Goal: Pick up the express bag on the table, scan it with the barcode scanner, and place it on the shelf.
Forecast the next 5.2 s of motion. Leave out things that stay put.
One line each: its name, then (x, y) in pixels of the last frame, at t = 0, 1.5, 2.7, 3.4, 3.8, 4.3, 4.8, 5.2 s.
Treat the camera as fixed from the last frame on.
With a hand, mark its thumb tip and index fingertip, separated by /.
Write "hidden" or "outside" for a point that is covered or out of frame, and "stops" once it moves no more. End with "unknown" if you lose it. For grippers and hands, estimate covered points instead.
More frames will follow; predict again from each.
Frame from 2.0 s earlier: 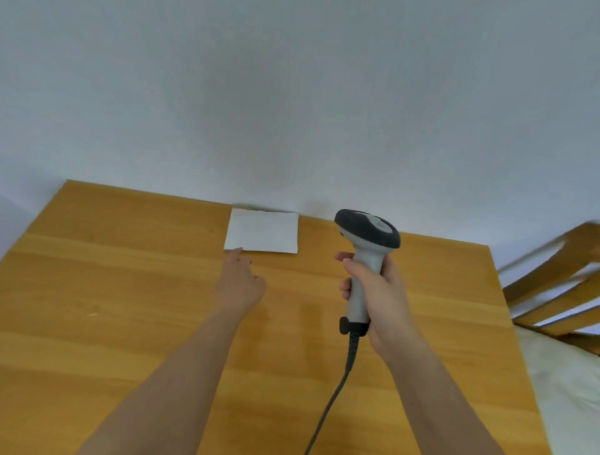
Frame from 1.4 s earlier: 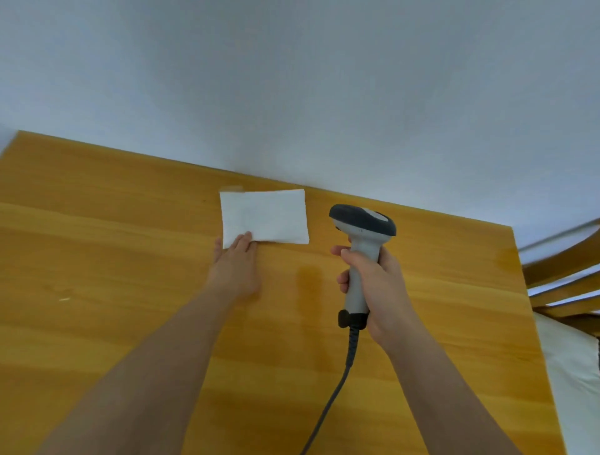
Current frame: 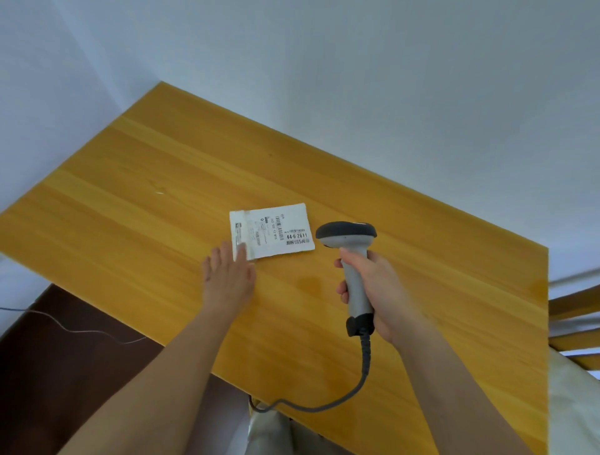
white express bag with shipping label: (272, 232) (263, 240) (260, 238) (259, 238) (262, 239) (193, 300) outside hidden
gray and black corded barcode scanner: (354, 264) (327, 250) (329, 248) (330, 237) (325, 235) (262, 297) outside hidden
left hand: (250, 263)/(239, 241) (282, 284)/(291, 255) (284, 296)/(278, 260) (282, 276)/(277, 263) (263, 264)/(229, 263) (162, 331)/(156, 318) unknown
right hand: (337, 249)/(334, 259) (318, 237)/(311, 246) (311, 228)/(304, 244) (315, 216)/(304, 231) (311, 217)/(302, 233) (223, 312)/(230, 289) outside unknown

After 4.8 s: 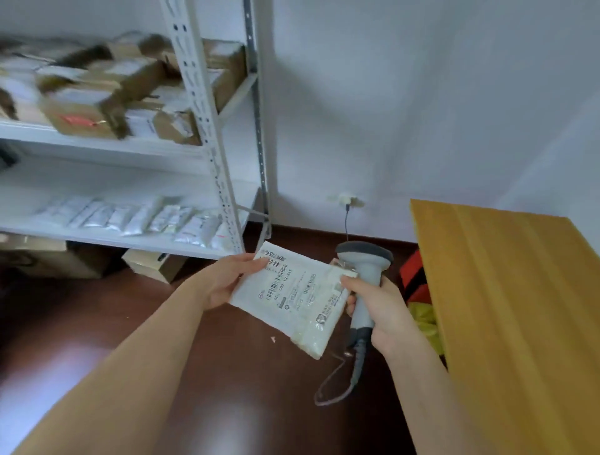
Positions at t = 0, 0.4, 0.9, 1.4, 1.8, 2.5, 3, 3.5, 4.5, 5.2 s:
white express bag with shipping label: (295, 296) (102, 264) outside outside outside (47, 201) (47, 201) (47, 201) hidden hidden
gray and black corded barcode scanner: (366, 284) (130, 267) (12, 207) outside outside (37, 196) (10, 181) outside outside outside
left hand: (269, 262)/(274, 265) (48, 269)/(76, 283) outside outside outside (21, 208)/(20, 209) (2, 188)/(8, 188) (7, 175)/(16, 180) (327, 291)/(334, 298) outside
right hand: (341, 278)/(347, 273) (101, 259)/(129, 259) outside/(11, 206) outside outside (28, 199)/(36, 197) outside/(11, 182) outside (258, 417)/(286, 443) outside

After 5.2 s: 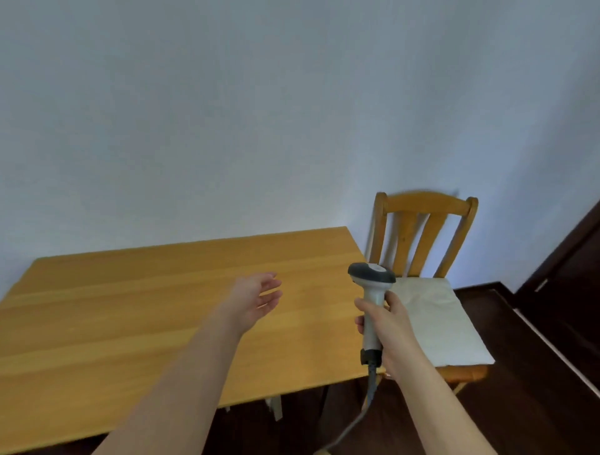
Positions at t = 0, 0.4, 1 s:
gray and black corded barcode scanner: (373, 301) (354, 241) (341, 283)
left hand: (271, 278)/(278, 277) (290, 233)/(295, 230) (283, 254)/(288, 251)
right hand: (354, 299)/(362, 289) (347, 241)/(351, 234) (335, 289)/(344, 276)

